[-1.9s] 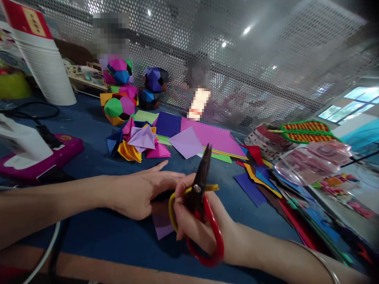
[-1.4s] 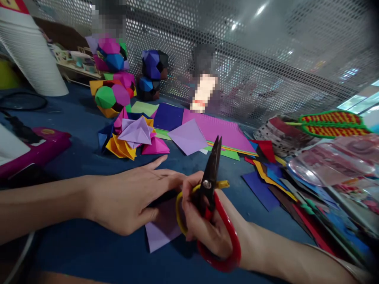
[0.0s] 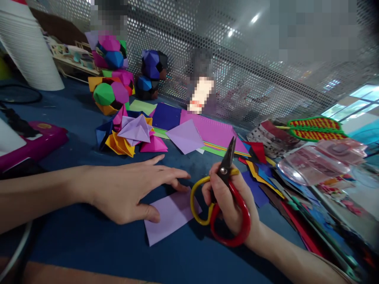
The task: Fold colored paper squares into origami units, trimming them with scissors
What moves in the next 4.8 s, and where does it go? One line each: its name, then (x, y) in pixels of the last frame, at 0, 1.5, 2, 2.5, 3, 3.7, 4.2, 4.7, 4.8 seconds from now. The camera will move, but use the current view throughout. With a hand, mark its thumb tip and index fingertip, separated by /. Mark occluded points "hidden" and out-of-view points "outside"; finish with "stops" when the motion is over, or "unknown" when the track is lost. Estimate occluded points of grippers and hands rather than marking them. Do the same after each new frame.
scissors with red and yellow handles: (222, 192) (168, 213) (167, 217) (179, 213) (193, 204) (208, 195) (218, 190) (239, 181) (240, 183)
lavender paper square: (172, 215) (157, 224) (159, 221) (160, 221) (153, 228) (170, 216) stops
left hand: (160, 215)/(191, 179) (152, 211)/(187, 191) (153, 213)/(189, 186) (151, 213)/(184, 194) (152, 211)/(186, 199) (157, 218)/(189, 183) (155, 219)/(191, 185) (154, 224)/(191, 193) (154, 225)/(191, 193)
right hand: (211, 170)/(210, 175) (166, 199)/(163, 199) (167, 196)/(164, 198) (175, 194)/(173, 194) unknown

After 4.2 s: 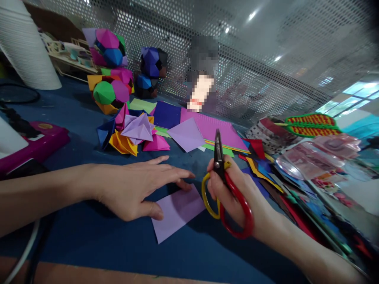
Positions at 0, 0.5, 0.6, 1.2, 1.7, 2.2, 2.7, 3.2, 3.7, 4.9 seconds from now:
scissors with red and yellow handles: (224, 186) (240, 176) (241, 178) (247, 185) stops
lavender paper square: (178, 212) (180, 213) (180, 213) (178, 219) (182, 216) (181, 216) (180, 190) (182, 186) (182, 189) (178, 191)
left hand: (163, 216)/(196, 182) (162, 221)/(196, 189) (162, 221)/(197, 189) (186, 181)/(193, 161) (195, 196)/(198, 173) (187, 220)/(205, 177) (156, 187)/(186, 152) (163, 187)/(186, 150) (181, 186)/(188, 152) (184, 184)/(181, 154)
right hand: (211, 172)/(210, 171) (235, 175)/(234, 169) (242, 179)/(236, 171) (186, 234)/(179, 193) (204, 196)/(198, 201) (204, 201)/(183, 191) (209, 196)/(197, 194) (212, 194)/(198, 194) (208, 212)/(191, 207) (207, 214)/(187, 208)

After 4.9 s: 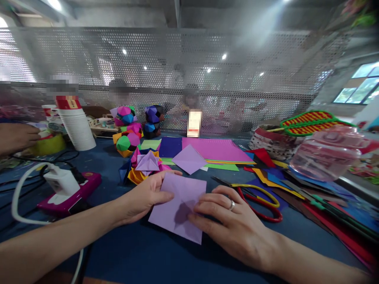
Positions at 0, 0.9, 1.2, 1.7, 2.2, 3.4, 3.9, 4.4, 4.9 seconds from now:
lavender paper square: (180, 206) (180, 208) (182, 211) (192, 214) (195, 217) (192, 215) stops
left hand: (182, 198)/(181, 176) (180, 202)/(180, 175) (176, 197)/(179, 173) (180, 240)/(193, 240) (177, 252)/(200, 254) (178, 251)/(198, 256) (179, 257)/(202, 250) (183, 274)/(203, 254) (193, 264)/(207, 254)
right hand: (205, 222)/(190, 221) (201, 221)/(193, 223) (205, 220)/(194, 222) (213, 220)/(200, 225) (209, 244)/(210, 245) (199, 230)/(209, 230) (199, 229)/(208, 230) (199, 231)/(204, 225) (203, 226)/(202, 210)

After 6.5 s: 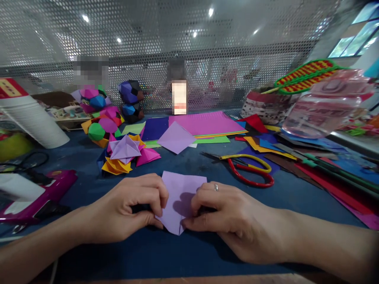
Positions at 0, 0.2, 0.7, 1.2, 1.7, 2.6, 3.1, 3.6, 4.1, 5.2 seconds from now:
lavender paper square: (180, 200) (179, 202) (170, 205) (178, 198) (178, 198) (178, 198) (179, 197) (179, 196) (178, 194) (170, 194)
left hand: (163, 214)/(159, 222) (156, 212)/(155, 232) (146, 242)/(170, 258) (173, 207)/(166, 217) (174, 206)/(166, 213) (173, 204)/(164, 214) (170, 208)/(171, 204) (171, 207)/(175, 207) (171, 205)/(179, 203) (175, 235)/(174, 222)
right hand: (211, 225)/(183, 230) (210, 227)/(184, 231) (208, 229)/(182, 229) (208, 227)/(184, 229) (208, 229)/(183, 229) (202, 232)/(183, 233) (200, 235)/(183, 233) (203, 228)/(185, 233) (196, 241)/(174, 228) (186, 234)/(179, 231)

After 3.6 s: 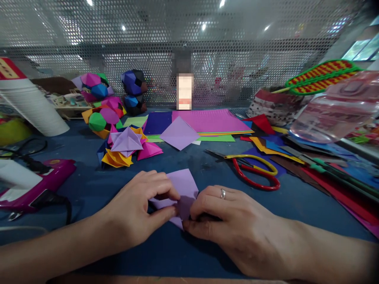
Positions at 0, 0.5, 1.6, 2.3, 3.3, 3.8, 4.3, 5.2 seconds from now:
lavender paper square: (181, 195) (180, 192) (172, 192) (170, 192) (167, 198) (166, 198) (166, 197) (169, 193)
left hand: (172, 205)/(176, 206) (172, 204)/(180, 202) (175, 235)/(174, 221) (158, 237)/(173, 225) (158, 244)/(180, 230) (159, 239)/(177, 234) (153, 240)/(175, 239) (172, 225)/(179, 239)
right hand: (205, 229)/(186, 234) (197, 243)/(175, 228) (187, 235)/(180, 231) (191, 238)/(183, 236) (187, 204)/(182, 199) (176, 202)/(187, 204) (180, 200)/(185, 202) (178, 214)/(179, 192)

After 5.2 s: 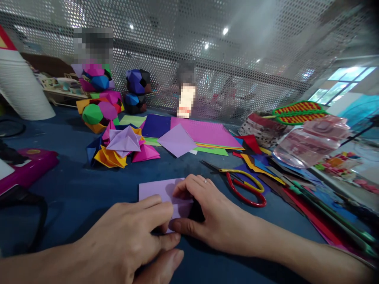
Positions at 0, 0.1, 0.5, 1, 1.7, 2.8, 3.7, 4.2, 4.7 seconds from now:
lavender paper square: (167, 200) (167, 198) (168, 200) (167, 201) (170, 200) (181, 191) (179, 198) (176, 198) (176, 196)
left hand: (175, 237)/(175, 253) (176, 242)/(179, 250) (175, 248)/(171, 246) (171, 234)/(172, 245) (179, 260)/(182, 248) (167, 218)/(171, 207) (168, 224)/(178, 235) (172, 242)/(177, 233) (176, 243)/(189, 229)
right hand: (173, 224)/(176, 200) (174, 224)/(177, 199) (183, 201)/(183, 188) (183, 200)/(183, 191) (187, 179)/(181, 172) (196, 204)/(191, 211) (185, 210)/(188, 210) (175, 207)/(185, 204) (177, 204)/(185, 205)

